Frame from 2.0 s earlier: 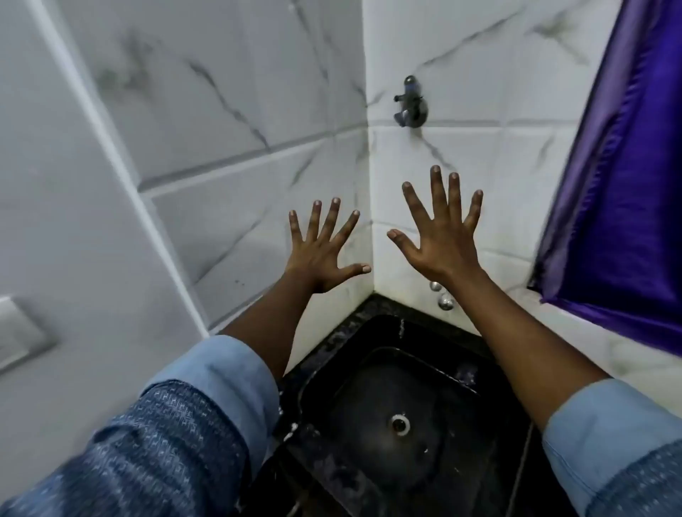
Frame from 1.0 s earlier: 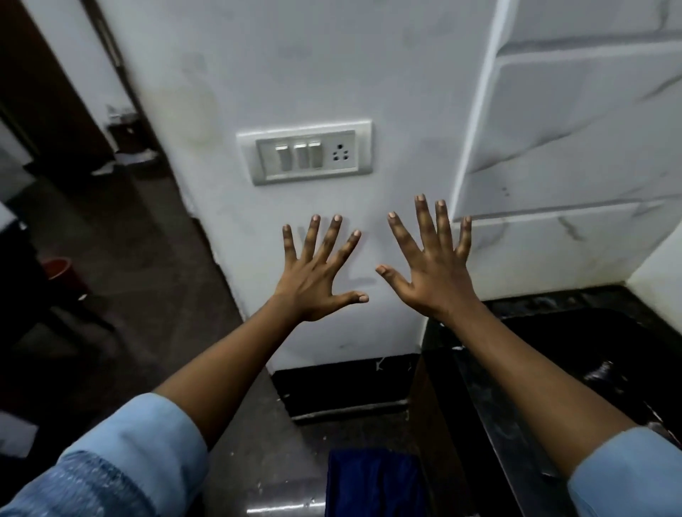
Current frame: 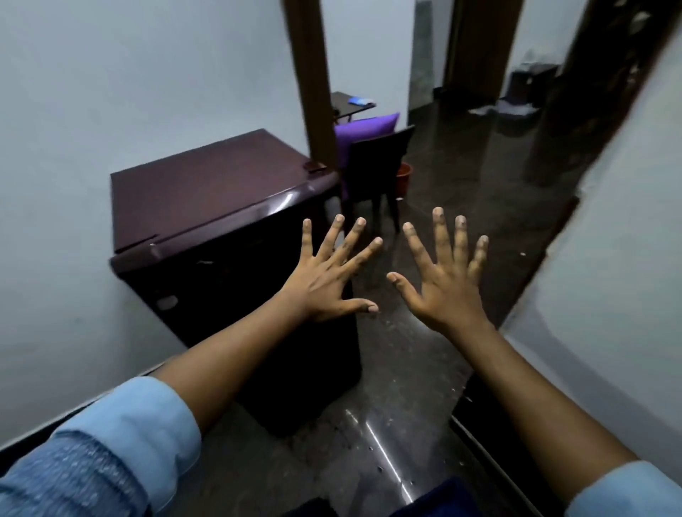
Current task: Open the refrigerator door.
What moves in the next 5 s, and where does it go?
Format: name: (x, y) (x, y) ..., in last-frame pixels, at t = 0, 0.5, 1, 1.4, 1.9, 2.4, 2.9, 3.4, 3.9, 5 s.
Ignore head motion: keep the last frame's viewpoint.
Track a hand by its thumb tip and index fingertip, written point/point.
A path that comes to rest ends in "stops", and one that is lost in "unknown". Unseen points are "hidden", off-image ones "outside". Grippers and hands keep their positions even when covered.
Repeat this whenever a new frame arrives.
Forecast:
maroon refrigerator door: (272, 288) (272, 288) (272, 288) (272, 288) (261, 265) (257, 265) (255, 266) (251, 277) (264, 302) (316, 323)
left hand: (375, 305)/(372, 238) (234, 310)/(234, 250) (123, 269)/(141, 226) (127, 234)/(156, 206) (140, 239)/(167, 221) (141, 238)/(168, 221) (141, 238)/(169, 221) (141, 236)/(168, 216) (191, 254)/(218, 228) (346, 280)/(380, 250)
right hand: (392, 275)/(412, 227) (237, 268)/(247, 223) (139, 274)/(157, 230) (159, 294)/(187, 286) (180, 287)/(173, 311) (179, 289)/(173, 315) (185, 297)/(179, 322) (195, 308)/(185, 332) (239, 335)/(234, 362) (335, 305)/(378, 287)

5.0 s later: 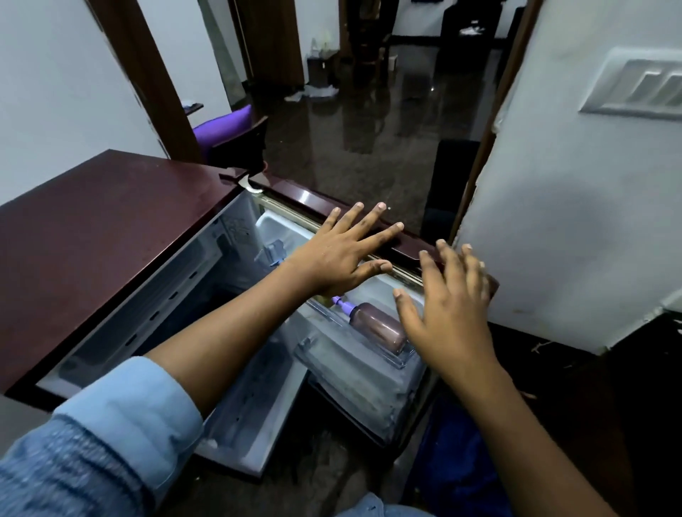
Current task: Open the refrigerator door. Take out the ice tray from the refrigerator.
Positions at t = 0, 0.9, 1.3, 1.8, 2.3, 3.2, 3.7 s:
maroon refrigerator door: (357, 325) (368, 289) (370, 290) (368, 292) (316, 270) stops
left hand: (389, 263)/(398, 223) (421, 205)/(419, 180) (421, 202)/(418, 179) (412, 205)/(410, 173) (301, 251)/(281, 215) (186, 320)/(151, 301) (164, 323)/(129, 308)
right hand: (402, 289)/(427, 254) (432, 220)/(452, 190) (433, 218)/(453, 189) (424, 210)/(443, 184) (319, 229)/(313, 206) (199, 302)/(193, 290) (174, 298)/(161, 278)

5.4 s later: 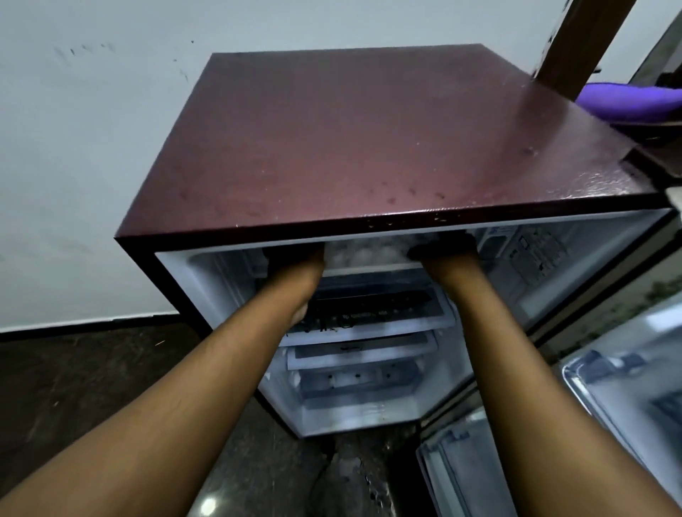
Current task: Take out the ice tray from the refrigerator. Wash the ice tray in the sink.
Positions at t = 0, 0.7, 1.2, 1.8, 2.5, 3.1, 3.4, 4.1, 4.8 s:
white ice tray: (368, 254) (357, 424) outside hidden hidden hidden hidden hidden hidden
left hand: (327, 229)/(329, 240) (268, 359)/(288, 367) (384, 446)/(409, 453) unknown
right hand: (400, 249)/(430, 235) (427, 438)/(465, 397) outside unknown

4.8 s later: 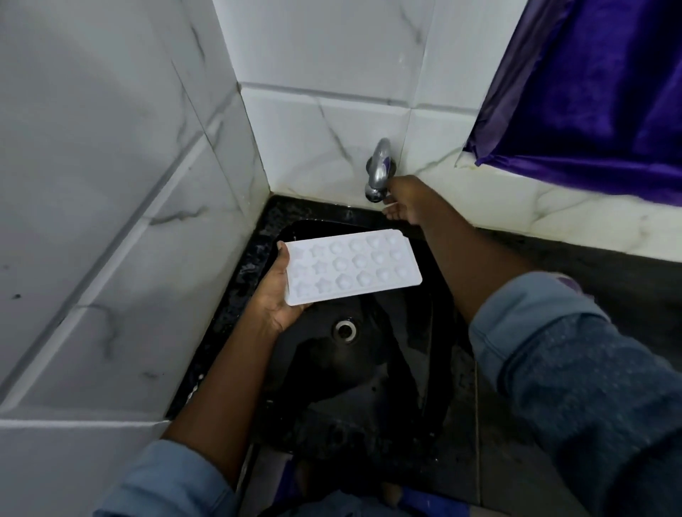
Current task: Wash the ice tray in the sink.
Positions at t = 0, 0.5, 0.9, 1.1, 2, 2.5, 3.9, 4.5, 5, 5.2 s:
white ice tray: (352, 267) (341, 253) (344, 250) (348, 254) (405, 266) (357, 259) (374, 283) (387, 260) (340, 264) (337, 270)
left hand: (282, 240)/(320, 249) (269, 230)/(308, 238) (272, 226)/(312, 234) (277, 229)/(317, 238) (343, 240)/(377, 256) (297, 231)/(329, 245) (318, 258)/(352, 270) (329, 229)/(359, 249) (287, 248)/(314, 255) (283, 255)/(307, 264)
right hand: (380, 183)/(380, 195) (371, 187)/(378, 186) (384, 168)/(382, 185) (404, 200)/(402, 220) (450, 255)/(447, 254) (402, 256)/(400, 256) (419, 277)/(418, 276) (437, 257)/(438, 260) (386, 252)/(383, 250) (380, 255)/(379, 253)

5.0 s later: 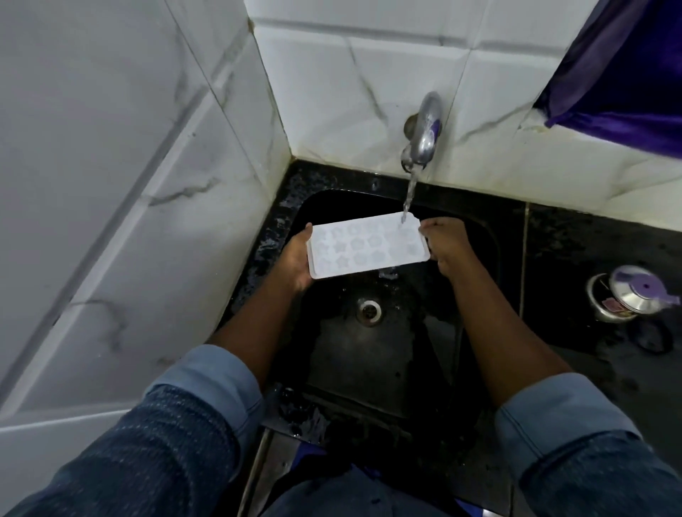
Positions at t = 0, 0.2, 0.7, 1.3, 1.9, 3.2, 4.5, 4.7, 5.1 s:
white ice tray: (368, 245) (364, 252) (385, 253) (377, 250) (377, 275) (404, 307) (400, 314) stops
left hand: (309, 226)/(338, 234) (304, 234)/(331, 244) (323, 229)/(343, 246) (308, 226)/(333, 240) (305, 246)/(335, 263) (321, 273)/(370, 289) (311, 280)/(359, 292) stops
right hand: (421, 232)/(418, 230) (414, 236)/(412, 233) (434, 223)/(441, 233) (413, 161)/(413, 163) (438, 259)/(427, 268) (448, 291)/(454, 275) (442, 297)/(453, 278) stops

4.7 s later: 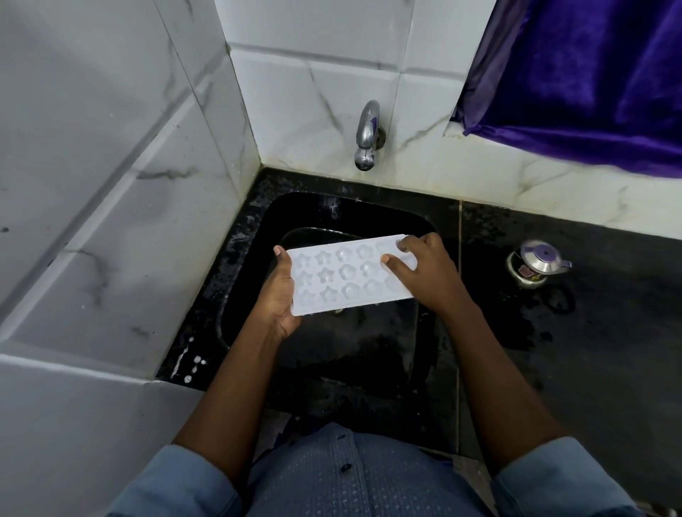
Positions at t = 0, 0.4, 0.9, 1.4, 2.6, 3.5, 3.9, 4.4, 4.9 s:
right hand: (387, 256)/(397, 248) (387, 255)/(396, 246) (388, 256)/(400, 248) (391, 260)/(402, 252) (390, 265)/(404, 257) (383, 263)/(398, 258) (386, 251)/(401, 255) (363, 254)/(376, 249) (361, 253)/(374, 249)

